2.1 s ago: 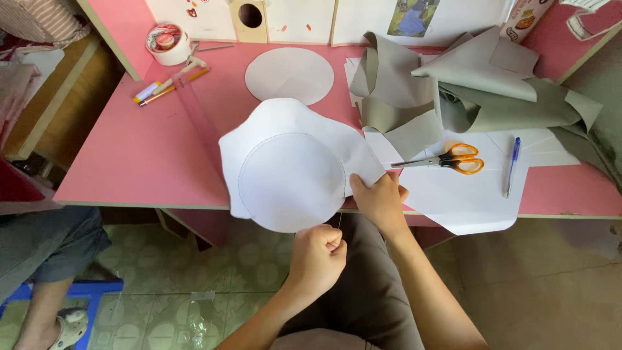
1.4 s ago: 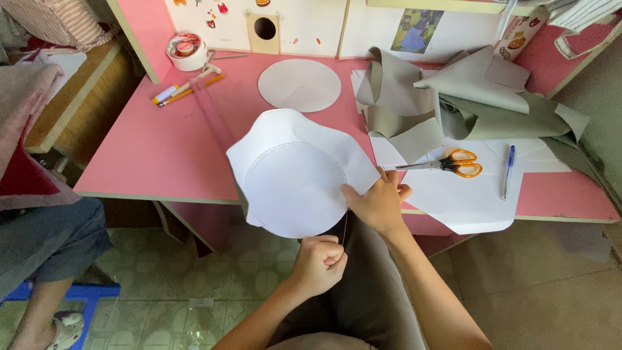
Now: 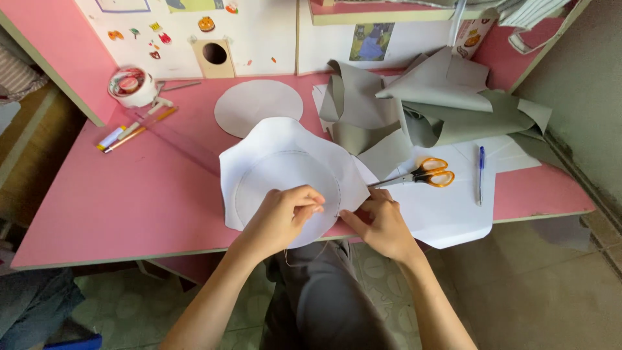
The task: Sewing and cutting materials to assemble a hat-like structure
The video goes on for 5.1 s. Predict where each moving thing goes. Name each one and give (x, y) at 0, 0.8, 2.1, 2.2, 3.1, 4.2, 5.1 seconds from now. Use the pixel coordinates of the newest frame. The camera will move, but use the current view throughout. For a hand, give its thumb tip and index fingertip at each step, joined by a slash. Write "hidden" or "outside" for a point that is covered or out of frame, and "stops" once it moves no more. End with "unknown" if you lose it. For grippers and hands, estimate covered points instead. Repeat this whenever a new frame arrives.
sewing needle with thread: (322, 207) (331, 206) (340, 204) (342, 205) (352, 207) (345, 209) (345, 221)
left hand: (313, 208)/(321, 206) (322, 208)/(327, 206) (334, 204)/(339, 206) (334, 205)/(340, 206) (349, 208)/(350, 205) (349, 183)/(354, 187) (351, 230)/(356, 216)
right hand: (342, 215)/(359, 230) (340, 212)/(348, 220) (350, 201)/(352, 213) (353, 202)/(352, 214) (356, 214)/(356, 222) (352, 211)/(353, 224) (348, 209)/(354, 225)

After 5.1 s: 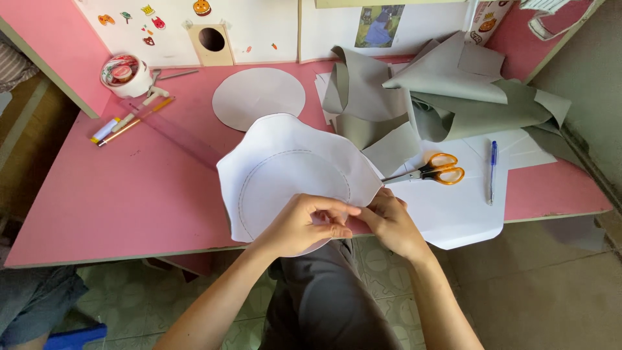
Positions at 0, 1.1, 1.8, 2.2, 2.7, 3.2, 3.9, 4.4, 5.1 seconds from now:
grey and white fabric hat crown: (294, 178) (293, 190) (283, 201) (284, 203) (279, 201) (284, 180) (289, 185) stops
orange-handled scissors: (428, 171) (428, 171) (428, 171) (428, 171) (428, 171) (428, 171) (431, 176) (431, 263) (374, 250)
sewing needle with thread: (348, 224) hidden (335, 283) (340, 293) hidden hidden hidden hidden hidden
left hand: (354, 233)/(359, 218) (304, 251)/(275, 288) (324, 297)/(313, 317) (331, 296)/(316, 316) (313, 169)/(276, 186) (310, 136)/(286, 149) (303, 167)/(274, 192) (298, 223)/(272, 253) (297, 243)/(272, 277)
right hand: (351, 209)/(357, 226) (349, 195)/(361, 214) (341, 205)/(352, 195) (341, 204)/(353, 193) (341, 217)/(351, 227) (340, 212)/(349, 219) (457, 179)/(434, 164) (428, 281)/(414, 267) (377, 229)/(377, 258)

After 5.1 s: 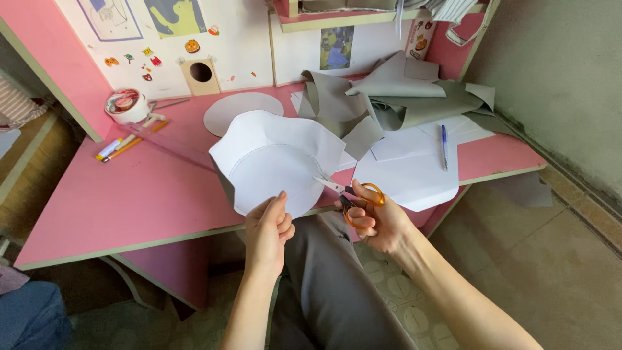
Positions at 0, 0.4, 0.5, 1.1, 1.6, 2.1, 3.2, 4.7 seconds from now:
grey and white fabric hat crown: (276, 165) (276, 165) (276, 165) (276, 165) (276, 165) (276, 165) (280, 156) (274, 131)
orange-handled scissors: (352, 196) (344, 198) (342, 200) (404, 153) (392, 150) (398, 148) stops
left hand: (287, 194)/(270, 221) (289, 199)/(271, 226) (287, 198)/(269, 226) (125, 155)/(150, 146) (153, 139)/(156, 148) (192, 150)/(196, 135) (302, 156)/(311, 151) (208, 94)/(220, 68)
right hand: (351, 179)/(355, 205) (342, 183)/(347, 206) (336, 190)/(340, 210) (396, 158)/(402, 148) (398, 162)/(386, 145) (334, 125)/(322, 125) (325, 147)/(322, 139) (348, 94)/(317, 95)

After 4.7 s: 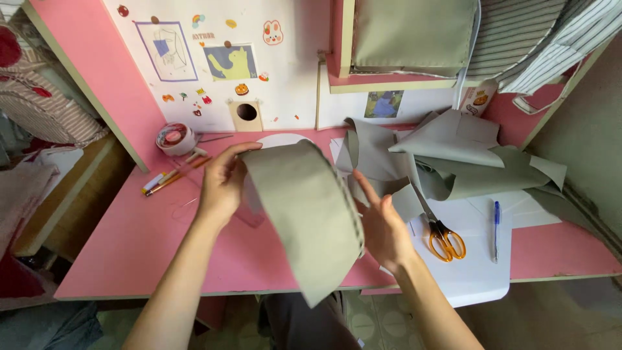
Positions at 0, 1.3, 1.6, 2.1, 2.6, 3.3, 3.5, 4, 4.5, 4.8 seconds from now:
grey and white fabric hat crown: (303, 214) (310, 217) (309, 218) (307, 217) (312, 236) (315, 195) (317, 196) (325, 212) (313, 192) (311, 185)
left hand: (244, 162)/(259, 140) (242, 174)/(259, 183) (230, 185)/(259, 165) (258, 197)/(273, 176) (280, 280)/(246, 207) (261, 188)/(247, 161) (251, 191)/(249, 172) (275, 206)/(281, 186) (278, 227)/(259, 208) (234, 199)/(237, 173)
right hand: (387, 194)/(355, 171) (419, 208)/(404, 186) (395, 198)/(366, 175) (360, 192)/(347, 174) (380, 213)/(384, 181) (364, 214)/(327, 227) (405, 213)/(405, 204) (371, 206)/(381, 189) (352, 215)/(364, 171) (361, 212)/(357, 208)

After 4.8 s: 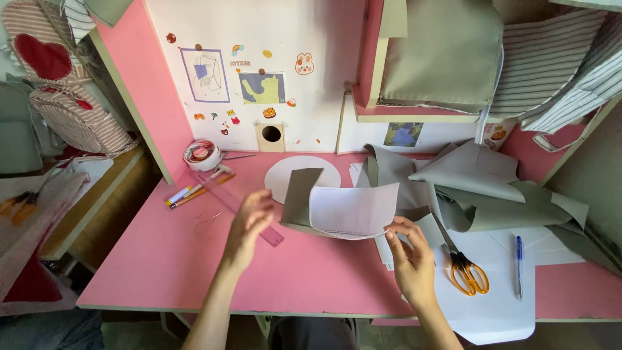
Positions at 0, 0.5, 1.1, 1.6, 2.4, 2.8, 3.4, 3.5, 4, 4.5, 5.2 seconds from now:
grey and white fabric hat crown: (340, 206) (362, 230) (340, 222) (347, 242) (380, 228) (376, 226) (396, 205) (401, 208) (393, 234) (385, 238) (359, 255)
round fabric piece, white and grey: (299, 173) (301, 183) (315, 197) (316, 225) (287, 224) (300, 244) (380, 248) (384, 246) (381, 246) (374, 253) (361, 211)
left hand: (270, 215)/(270, 190) (288, 199)/(266, 186) (304, 234)/(307, 217) (296, 294)/(321, 258) (285, 229)/(229, 191) (275, 235)/(281, 224) (349, 223)/(344, 211) (364, 215)/(354, 206) (362, 223)/(358, 216) (348, 245)/(355, 226) (331, 203)/(326, 184)
right hand: (390, 235)/(385, 231) (424, 216)/(423, 214) (387, 214)/(389, 193) (382, 226)/(375, 210) (438, 255)/(414, 229) (440, 238)/(460, 221) (468, 268)/(446, 230) (472, 271)/(446, 232) (463, 283)/(460, 231) (450, 283)/(452, 236) (407, 269)/(438, 234)

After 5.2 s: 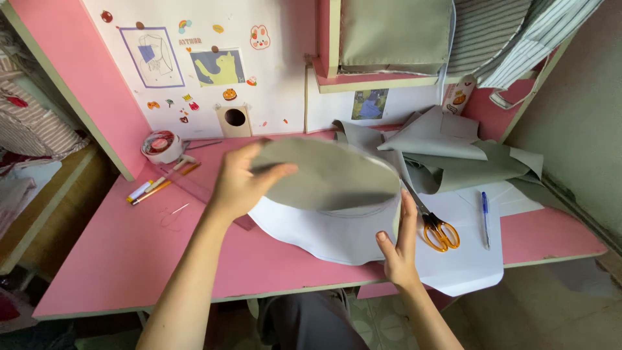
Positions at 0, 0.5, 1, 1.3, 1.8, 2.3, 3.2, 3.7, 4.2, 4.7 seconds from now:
grey and white fabric hat crown: (330, 224) (306, 186) (307, 188) (309, 186) (302, 183) (304, 195) (311, 207) (323, 215) (344, 217) (338, 225)
round fabric piece, white and grey: (326, 175) (240, 165) stops
left hand: (294, 171)/(287, 152) (217, 154)/(197, 155) (280, 185)/(258, 148) (272, 202)/(259, 148) (264, 223)/(239, 182) (275, 231)/(247, 209) (267, 236)/(270, 256) (266, 236)/(254, 214) (348, 282)/(361, 273) (334, 246)/(324, 223)
right hand: (377, 230)/(405, 191) (367, 146)/(351, 169) (336, 181)/(349, 153) (346, 184)/(357, 155) (353, 220)/(367, 164) (363, 209)/(402, 183) (287, 260)/(298, 218) (300, 258)/(318, 216) (303, 271)/(316, 216) (318, 258)/(315, 228)

